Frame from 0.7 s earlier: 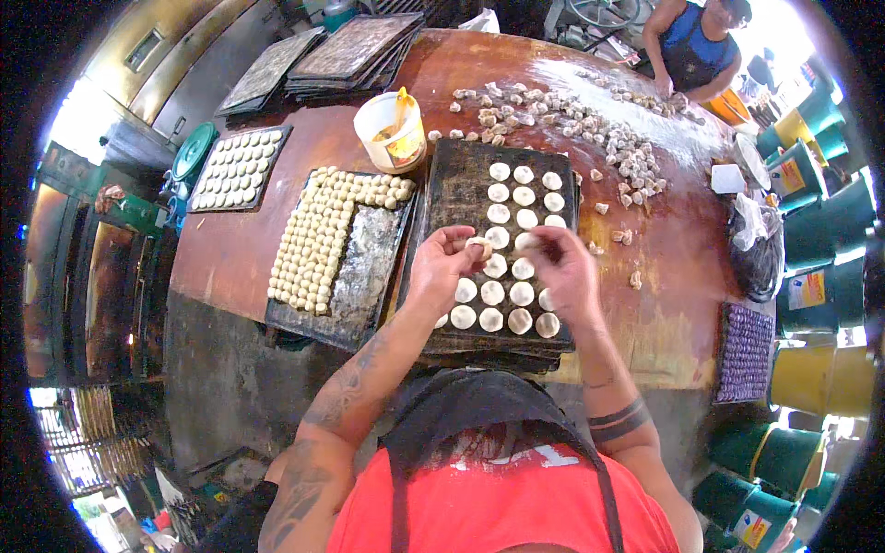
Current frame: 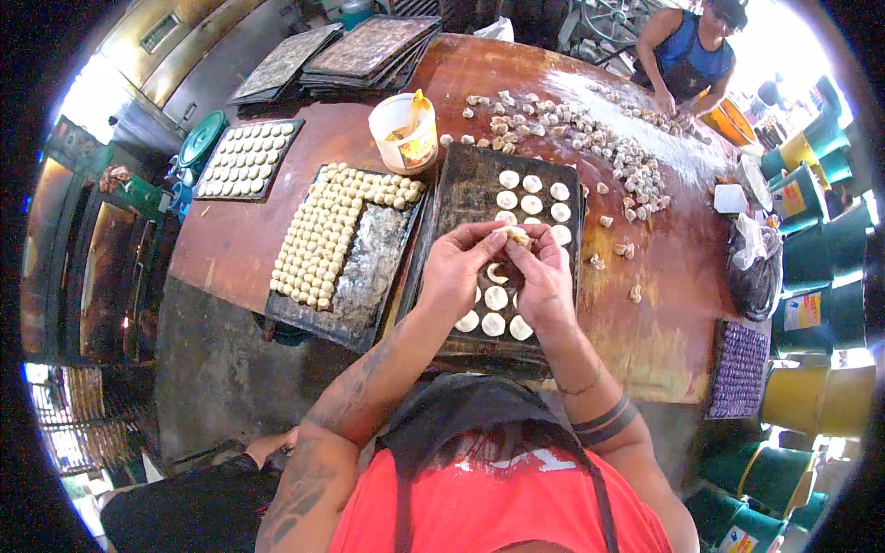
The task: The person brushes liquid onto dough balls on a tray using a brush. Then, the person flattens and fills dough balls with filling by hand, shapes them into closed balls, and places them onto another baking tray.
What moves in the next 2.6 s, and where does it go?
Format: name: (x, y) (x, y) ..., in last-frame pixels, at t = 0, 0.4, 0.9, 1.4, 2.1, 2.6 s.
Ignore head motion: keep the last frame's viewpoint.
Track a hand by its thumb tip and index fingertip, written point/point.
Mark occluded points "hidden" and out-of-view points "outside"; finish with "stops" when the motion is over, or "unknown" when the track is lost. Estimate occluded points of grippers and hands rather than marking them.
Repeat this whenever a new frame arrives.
pale dough wrapper: (519, 239) (481, 244) (471, 246) (471, 269) stops
yellowish filling ball: hidden hidden hidden hidden (428, 273) (491, 258)
floured dough lump: (596, 261) (596, 261) (596, 261) (596, 261) (566, 251) (497, 265)
left hand: (503, 241)/(506, 227) (482, 241)/(483, 231) (475, 255)/(474, 241) (401, 290)/(394, 276) (419, 271)/(415, 262) (482, 257)/(488, 246)
right hand: (514, 239)/(514, 233) (494, 260)/(491, 236) (468, 270)/(478, 247) (463, 294)/(470, 258) (558, 253)/(562, 243) (497, 267)/(501, 238)

